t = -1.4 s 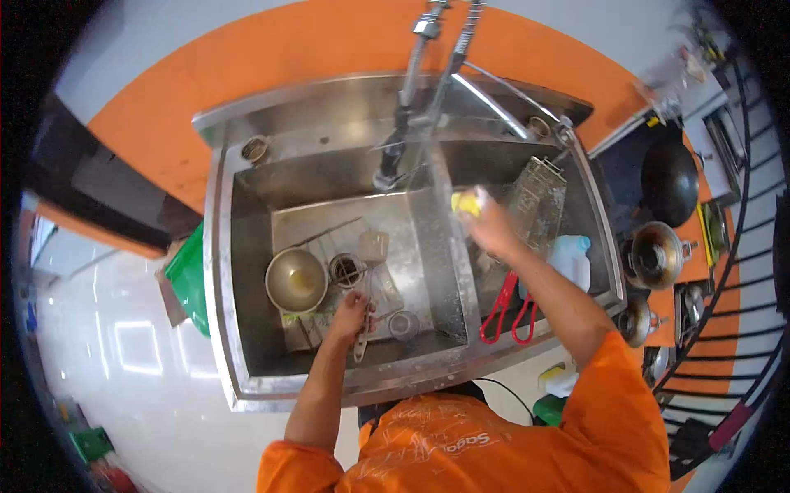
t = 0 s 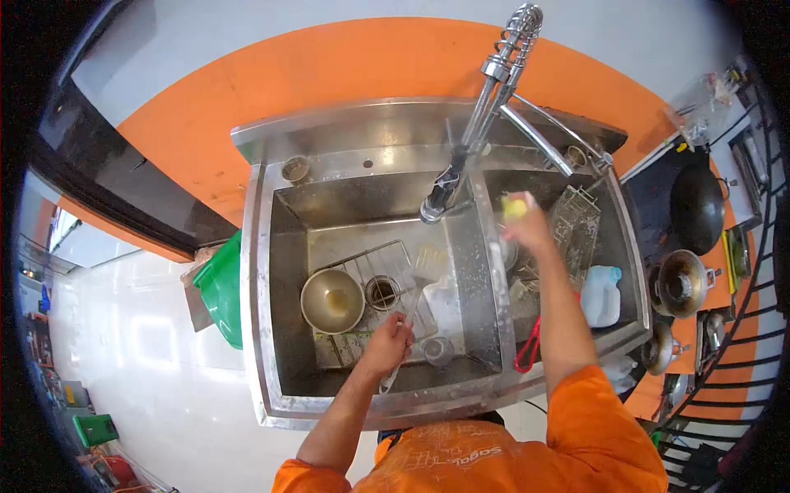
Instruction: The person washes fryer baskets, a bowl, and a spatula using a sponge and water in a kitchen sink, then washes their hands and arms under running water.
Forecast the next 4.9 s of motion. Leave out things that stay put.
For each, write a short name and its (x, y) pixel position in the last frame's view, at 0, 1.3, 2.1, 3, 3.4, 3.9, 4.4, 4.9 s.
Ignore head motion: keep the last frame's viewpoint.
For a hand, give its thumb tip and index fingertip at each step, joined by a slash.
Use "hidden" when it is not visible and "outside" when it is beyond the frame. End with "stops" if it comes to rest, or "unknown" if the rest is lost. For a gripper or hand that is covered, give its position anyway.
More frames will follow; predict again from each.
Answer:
yellow sponge: (513, 207) (457, 222) (418, 286) (419, 296) (406, 303) (413, 347) (426, 285) (418, 285)
slotted metal spatula: (411, 314) (395, 335) (413, 313) (414, 270) (387, 284) (367, 278) (350, 273) (347, 286)
left hand: (409, 325)/(408, 325) (399, 361)/(395, 350) (410, 354)/(407, 348) (410, 342)/(411, 328) (388, 268)/(400, 273) (349, 235)/(358, 248) (317, 239)/(334, 249) (336, 263)/(348, 275)
right hand: (512, 222)/(512, 199) (450, 239)/(458, 239) (408, 303)/(425, 285) (402, 306)/(396, 303) (394, 315)/(396, 307) (403, 358)/(405, 357) (416, 297)/(430, 303) (412, 304)/(418, 282)

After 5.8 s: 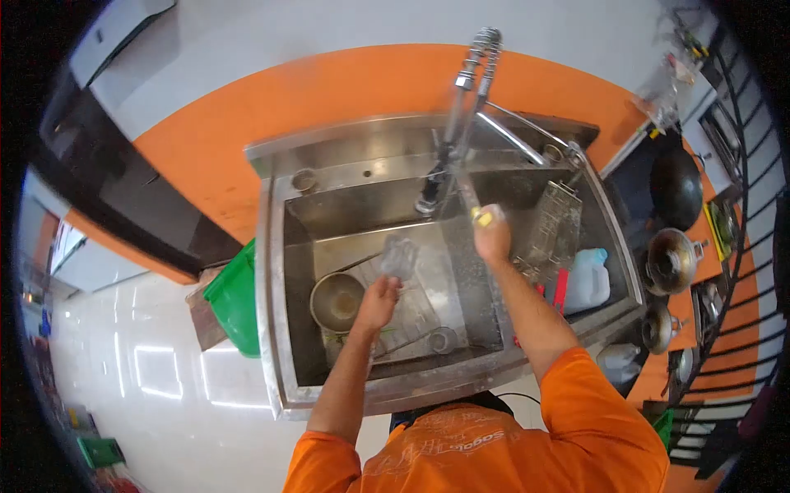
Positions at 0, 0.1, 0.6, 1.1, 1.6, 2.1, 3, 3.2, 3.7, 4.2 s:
yellow sponge: (483, 217) (513, 210) (488, 238) (485, 232) (481, 221) (435, 255) (447, 242) (424, 292) (399, 277) (473, 279)
slotted metal spatula: (383, 296) (384, 303) (397, 300) (402, 290) (414, 295) (406, 302) (415, 274) (400, 263) (393, 303) (400, 288)
left hand: (397, 281)/(398, 287) (396, 283)/(398, 288) (402, 286)/(403, 288) (407, 278)/(410, 282) (422, 277)/(429, 280) (420, 278)/(424, 282) (410, 223)/(411, 232) (338, 200)/(356, 211) (353, 229)/(360, 258) (300, 233)/(313, 257)
right hand: (475, 218)/(483, 210) (509, 207)/(515, 206) (477, 244)/(481, 244) (471, 255)/(474, 255) (474, 212)/(479, 220) (425, 261)/(430, 257) (426, 246)/(426, 248) (425, 305)/(431, 286) (392, 293)/(400, 300) (467, 297)/(472, 296)

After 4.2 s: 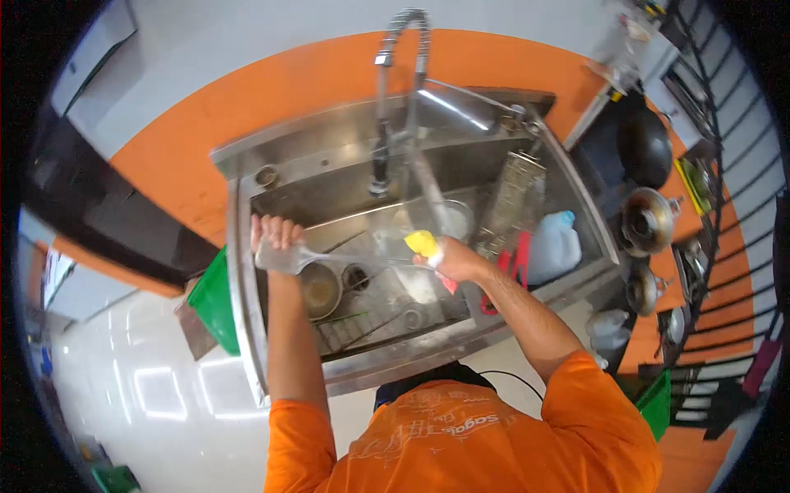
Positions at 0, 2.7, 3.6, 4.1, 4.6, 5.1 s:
yellow sponge: (422, 244) (444, 232) (429, 265) (447, 264) (433, 267) (397, 270)
slotted metal spatula: (352, 260) hidden (413, 250) (442, 245) (441, 241) (395, 241)
left hand: (255, 218)/(266, 237) (309, 333)/(305, 326) (304, 355)/(303, 348) (316, 414)/(317, 408) (383, 485)/(384, 484) outside
right hand: (416, 262)/(424, 262) (453, 230)/(460, 232) (430, 275)/(429, 269) (454, 262)/(446, 256) (443, 259)/(433, 261) (398, 259)/(392, 265)

